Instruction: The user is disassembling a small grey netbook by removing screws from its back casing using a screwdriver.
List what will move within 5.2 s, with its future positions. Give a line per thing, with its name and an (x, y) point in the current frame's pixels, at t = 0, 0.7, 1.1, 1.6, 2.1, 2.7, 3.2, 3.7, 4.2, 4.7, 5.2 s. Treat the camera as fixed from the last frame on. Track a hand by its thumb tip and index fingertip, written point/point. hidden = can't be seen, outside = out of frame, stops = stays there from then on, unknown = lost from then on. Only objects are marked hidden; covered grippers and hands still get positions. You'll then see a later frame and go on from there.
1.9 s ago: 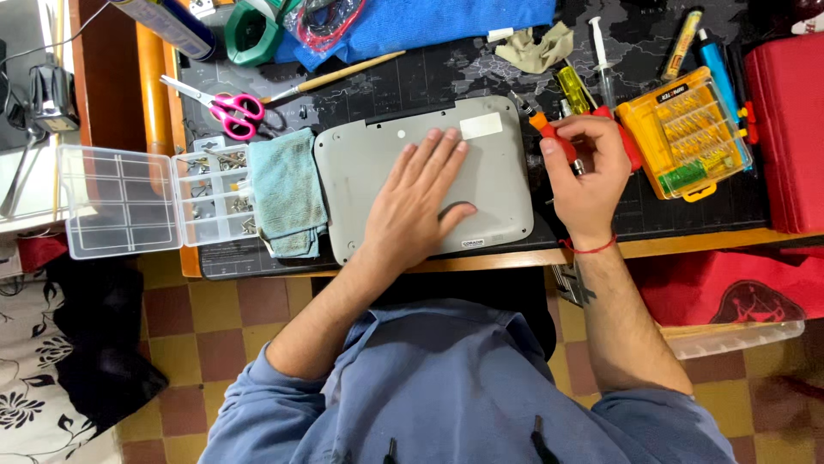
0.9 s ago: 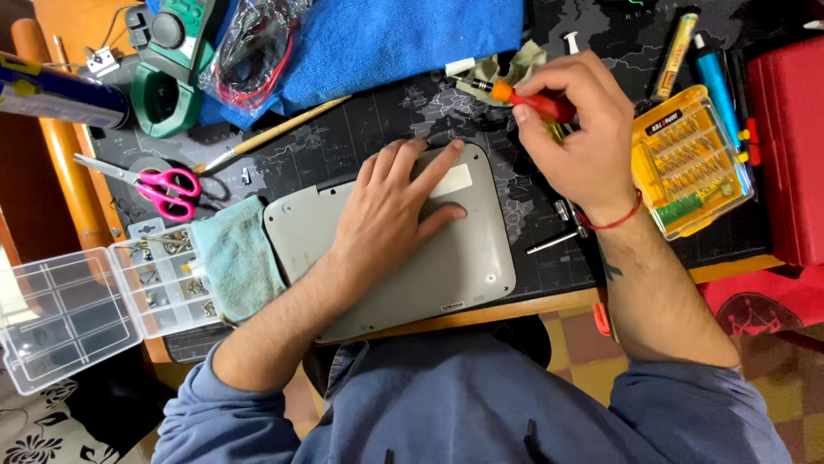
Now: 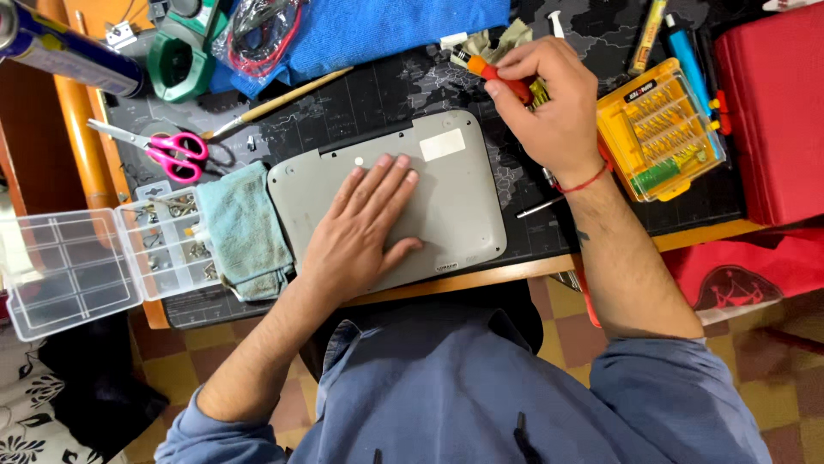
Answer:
orange-red precision screwdriver: (493, 75) (535, 199) (536, 206) (498, 267) stops
left hand: (424, 244)/(415, 172) (428, 227)/(390, 162) (489, 261)/(497, 206) (372, 258)/(349, 195) (377, 305)/(371, 236) (363, 287)/(319, 245) (323, 272)/(256, 253) (326, 256)/(285, 260) (315, 264)/(297, 270) (314, 265)/(298, 263) (319, 265)/(282, 268)
right hand: (491, 78)/(509, 81) (519, 177)/(535, 189) (512, 171)/(524, 179) (462, 248)/(467, 217) (449, 282)/(446, 256) (453, 263)/(464, 234) (463, 247)/(484, 206) (456, 239)/(481, 199) (455, 246)/(483, 207) stops

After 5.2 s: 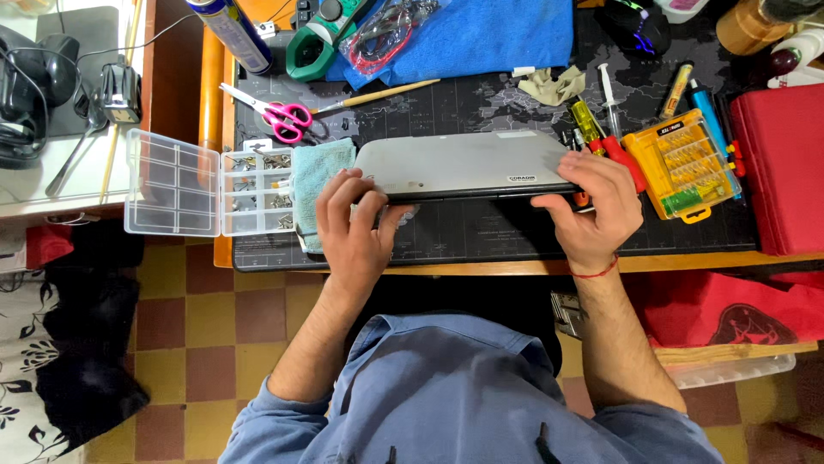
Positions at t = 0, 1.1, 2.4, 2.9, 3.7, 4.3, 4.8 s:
grey netbook: (463, 165) (457, 168) (418, 171) (437, 171) (431, 165) (420, 171) (450, 176)
left hand: (410, 201)/(382, 195) (391, 216)/(347, 201) (435, 217)/(457, 219) (440, 223)/(448, 230) (435, 219)/(432, 223) (329, 197)/(312, 155) (389, 200)/(366, 157)
right hand: (531, 192)/(561, 167) (529, 199)/(568, 169) (485, 181)/(478, 143) (480, 200)/(476, 170) (469, 194)/(468, 164) (449, 205)/(448, 177) (490, 207)/(472, 185)

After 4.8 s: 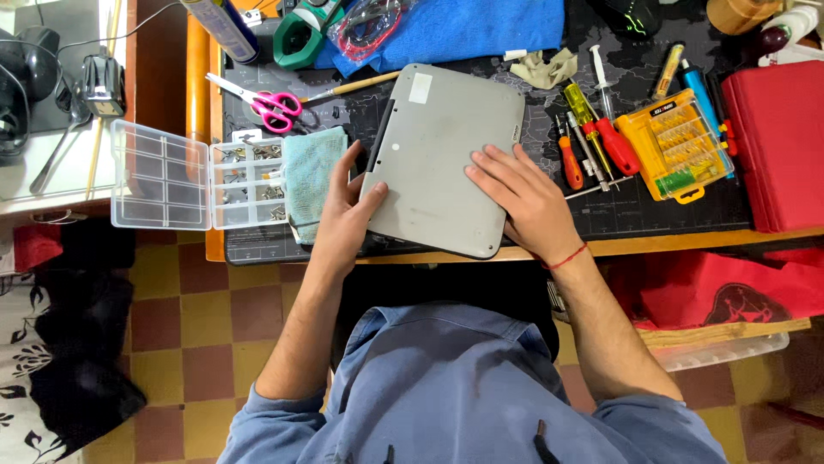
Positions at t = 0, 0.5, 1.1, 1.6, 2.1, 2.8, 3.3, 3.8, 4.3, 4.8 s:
grey netbook: (443, 160) (447, 159) (456, 159) (455, 158) (458, 154) (458, 154) (456, 153) (463, 142) (460, 140) (449, 153)
orange-red precision screwdriver: (569, 157) (569, 157) (569, 157) (569, 157) (579, 144) (536, 162) (527, 169) (542, 153) (510, 191) (504, 208)
left hand: (382, 186)/(357, 143) (383, 183)/(373, 149) (406, 191)/(396, 161) (407, 178)/(394, 160) (438, 170)/(431, 155) (446, 199)/(428, 155) (439, 254)/(451, 197) (456, 224)/(428, 187) (431, 217)/(422, 190) (442, 220)/(384, 165)
right hand: (484, 191)/(465, 168) (487, 192)/(468, 173) (521, 198)/(470, 172) (521, 185)/(473, 171) (560, 155)/(577, 140) (519, 167)/(520, 161) (516, 175)/(518, 168) (534, 154)/(531, 149) (492, 196)/(506, 174) (486, 208)/(503, 192)

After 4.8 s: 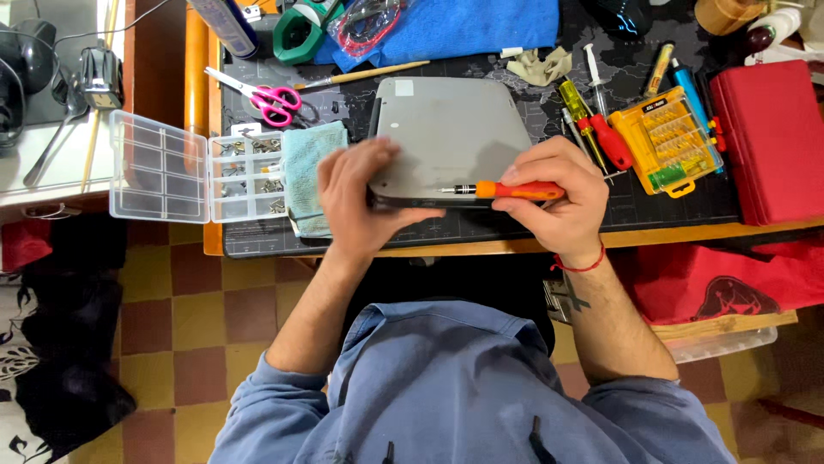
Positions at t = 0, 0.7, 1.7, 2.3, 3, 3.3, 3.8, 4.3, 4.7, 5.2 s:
orange-red precision screwdriver: (509, 191) (502, 197) (496, 169) (488, 192) (547, 174) (546, 175) (547, 163) (548, 172) (540, 178) (576, 143)
left hand: (444, 208)/(388, 153) (450, 220)/(406, 172) (462, 238)/(430, 172) (464, 232)/(418, 208) (455, 225)/(419, 178) (452, 226)/(425, 179) (450, 228)/(425, 179) (451, 230)/(426, 181) (454, 231)/(428, 183) (439, 228)/(413, 181)
right hand: (488, 195)/(505, 179) (473, 207)/(489, 182) (470, 181)/(489, 171) (449, 191)/(480, 188) (516, 183)/(533, 168) (514, 182)/(530, 168) (522, 168)/(538, 160) (506, 177)/(536, 172) (496, 181)/(527, 180) (575, 148)/(560, 146)

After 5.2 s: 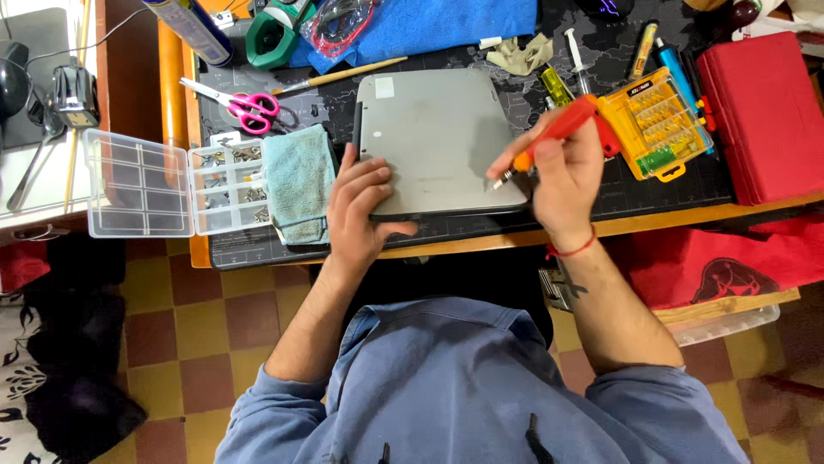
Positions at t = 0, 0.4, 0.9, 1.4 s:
grey netbook: (435, 142) (427, 141) (407, 150) (406, 153)
orange-red precision screwdriver: (548, 138) (556, 133) (524, 155) (517, 160)
left hand: (420, 230)/(389, 184) (421, 225)/(384, 185) (437, 222)/(438, 176) (412, 227)/(415, 191)
right hand: (547, 143)/(535, 140) (583, 135)/(542, 131) (535, 158)/(512, 146) (502, 195)/(498, 159)

